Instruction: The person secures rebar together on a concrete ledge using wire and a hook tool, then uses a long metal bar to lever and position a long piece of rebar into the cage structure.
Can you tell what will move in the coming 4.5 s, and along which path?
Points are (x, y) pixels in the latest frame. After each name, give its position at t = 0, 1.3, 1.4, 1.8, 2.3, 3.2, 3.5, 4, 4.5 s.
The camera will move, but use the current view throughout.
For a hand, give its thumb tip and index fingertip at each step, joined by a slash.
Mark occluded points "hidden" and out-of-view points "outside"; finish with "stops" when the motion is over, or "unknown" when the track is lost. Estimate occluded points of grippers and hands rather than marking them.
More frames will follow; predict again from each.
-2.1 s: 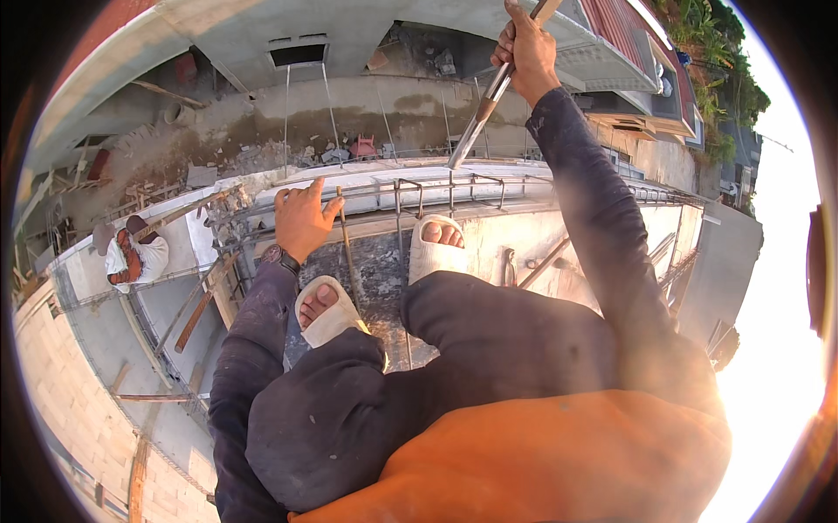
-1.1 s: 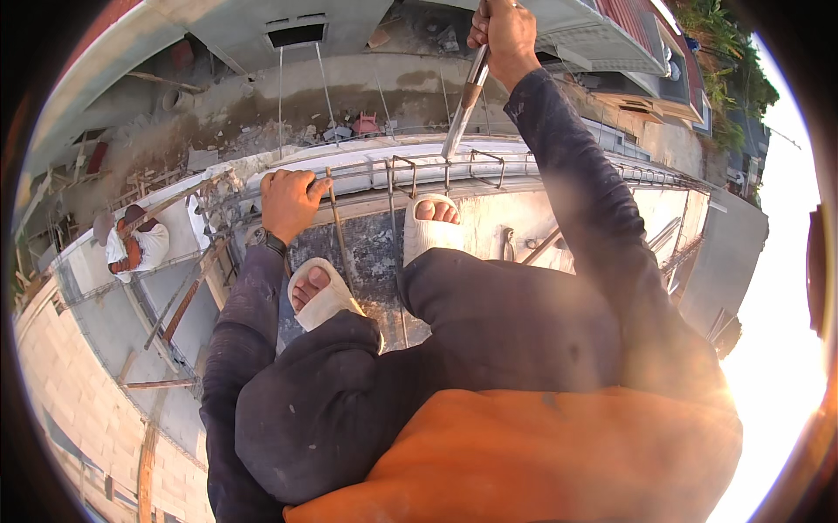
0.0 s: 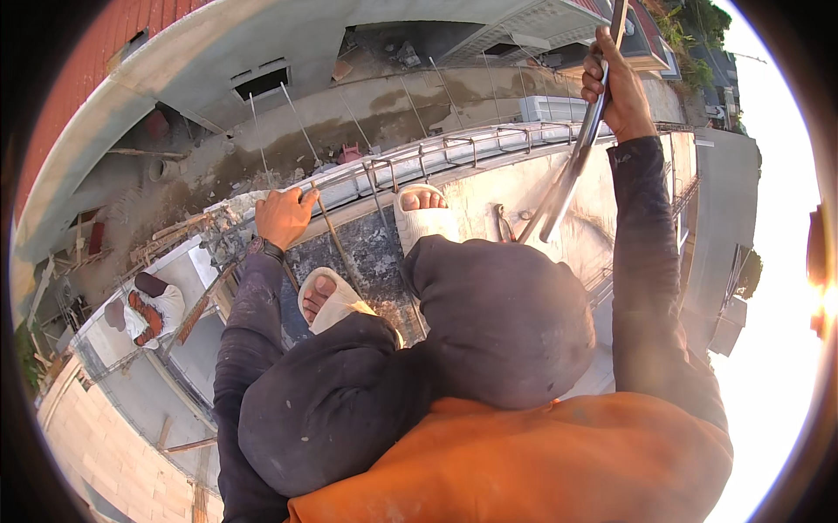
long metal lever bar: (602, 89) (556, 237) (553, 229) (569, 109) (352, 55) (325, 97) (326, 98) (334, 95) (341, 95)
left hand: (321, 192)/(304, 200) (321, 195)/(300, 207) (322, 194)/(302, 206) (318, 148)/(298, 131) (371, 76)/(361, 106) (367, 162)/(360, 166) (369, 166)/(366, 174) (369, 170)/(362, 171) (388, 172)/(365, 175)
right hand: (609, 40)/(598, 61) (533, 236)/(539, 243) (542, 234)/(544, 241) (594, 164)/(603, 179) outside (302, 75)/(309, 85) (309, 88)/(315, 96) (315, 83)/(320, 95) (316, 74)/(320, 82)

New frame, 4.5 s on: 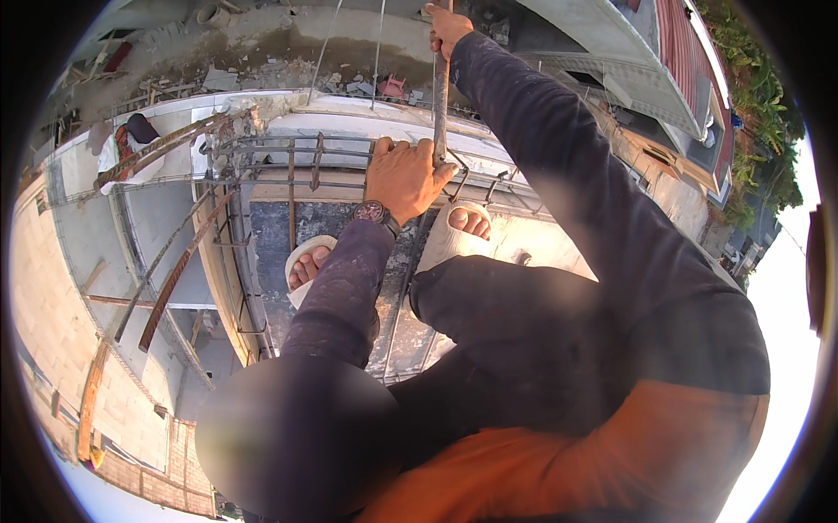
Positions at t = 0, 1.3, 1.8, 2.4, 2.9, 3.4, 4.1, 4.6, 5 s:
long metal lever bar: (443, 46) (476, 70) (479, 50) (526, 41) (524, 70) (497, 64) (492, 69) (490, 65) (485, 67)
left hand: (452, 169)/(425, 155) (457, 172)/(436, 156) (449, 180)/(433, 156) (450, 175)/(441, 158) (455, 178)/(434, 164) stops
right hand: (432, 9)/(430, 19) outside outside outside (526, 12)/(523, 31) (490, 17)/(489, 36) (483, 26)/(483, 43) stops

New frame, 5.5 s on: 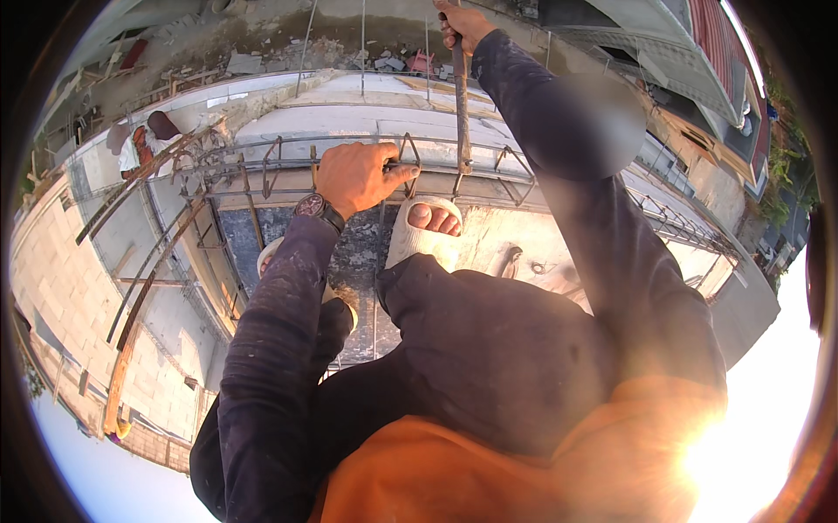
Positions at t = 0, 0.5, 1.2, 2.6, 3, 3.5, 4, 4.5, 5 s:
long metal lever bar: (458, 46) (460, 52) (477, 33) (486, 50) (548, 29) (662, 93) (642, 145) (645, 151) (632, 120)
left hand: (417, 175)/(391, 161) (417, 176)/(392, 162) (415, 172)/(391, 154) (395, 196)/(386, 128) (407, 185)/(383, 132) (394, 171)/(382, 144) (393, 170)/(384, 143) (395, 168)/(378, 154) (395, 166)/(384, 150)
right hand: (437, 1)/(441, 20) (439, 3)/(437, 18) outside outside outside (644, 56)/(632, 89) (635, 103)/(625, 136) (621, 99)/(616, 136) (610, 74)/(606, 118)

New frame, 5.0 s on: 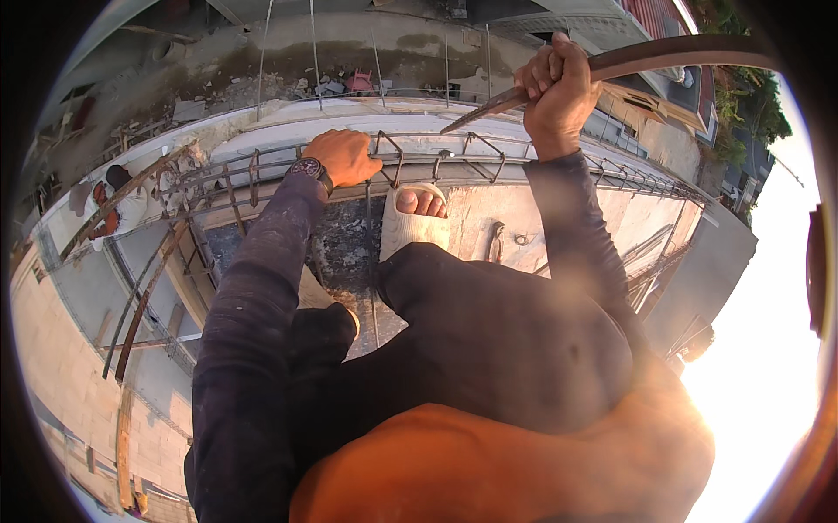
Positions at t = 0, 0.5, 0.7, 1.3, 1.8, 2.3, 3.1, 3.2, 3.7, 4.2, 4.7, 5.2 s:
long metal lever bar: (583, 71) (560, 50) (575, 44) (619, 38) (502, 16) outside (482, 38) outside (272, 17) (205, 80) (184, 125) (182, 137)
left hand: (370, 163)/(356, 151) (377, 164)/(358, 157) (367, 157)/(361, 125) (268, 165)/(272, 143) (267, 153)/(274, 133) (282, 152)/(284, 142) (271, 136)/(274, 124) (260, 136)/(256, 124) (317, 169)/(292, 162) (319, 169)/(295, 164) (320, 160)/(299, 160) (320, 156)/(296, 156)
right hand: (557, 37)/(560, 74) (579, 2)/(574, 42) outside/(593, 29) (669, 1)/(603, 0) outside/(496, 4) outside (531, 1)/(488, 5) outside outside (140, 59)/(157, 76) (116, 129)/(143, 136) (116, 146)/(144, 149)

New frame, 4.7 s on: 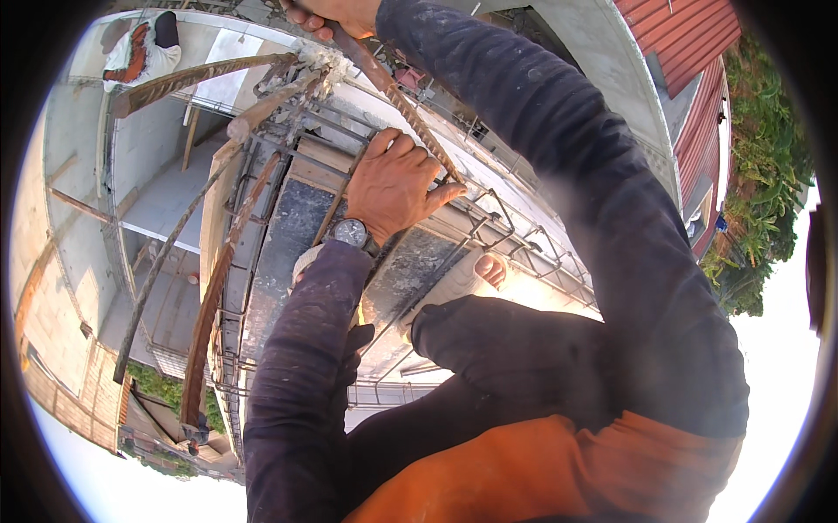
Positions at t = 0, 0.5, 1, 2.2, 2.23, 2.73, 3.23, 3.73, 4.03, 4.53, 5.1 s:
long metal lever bar: (343, 37) (327, 46) (318, 43) (360, 35) (358, 36) (357, 35) (364, 29) (401, 24) (438, 42) (353, 6) (709, 233)
left hand: (457, 192)/(429, 172) (460, 189)/(431, 166) (458, 187)/(432, 164) (482, 192)/(443, 186) (483, 192)/(443, 186) (409, 102)/(361, 47) (415, 75)/(358, 42) (399, 114)/(363, 130) (388, 116)/(360, 131) (391, 115)/(363, 131) (383, 118)/(375, 103)
right hand: outside/(291, 6) outside/(275, 20) outside/(265, 21) outside outside outside outside outside outside unknown

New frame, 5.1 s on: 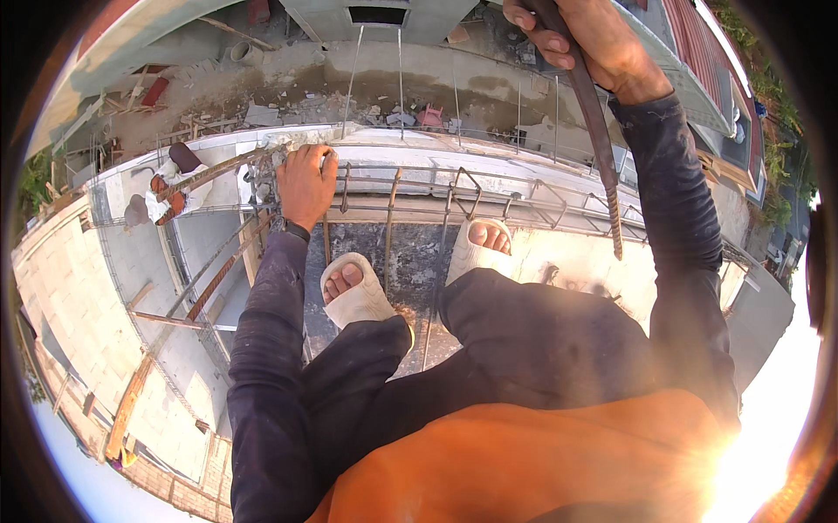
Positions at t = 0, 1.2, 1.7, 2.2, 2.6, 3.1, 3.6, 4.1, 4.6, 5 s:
long metal lever bar: (570, 52) hidden (496, 109) (383, 185) (283, 214) (165, 265) (223, 367) (261, 409) (279, 426) (295, 410)
left hand: (336, 159)/(329, 152) (341, 152)/(346, 130) unknown

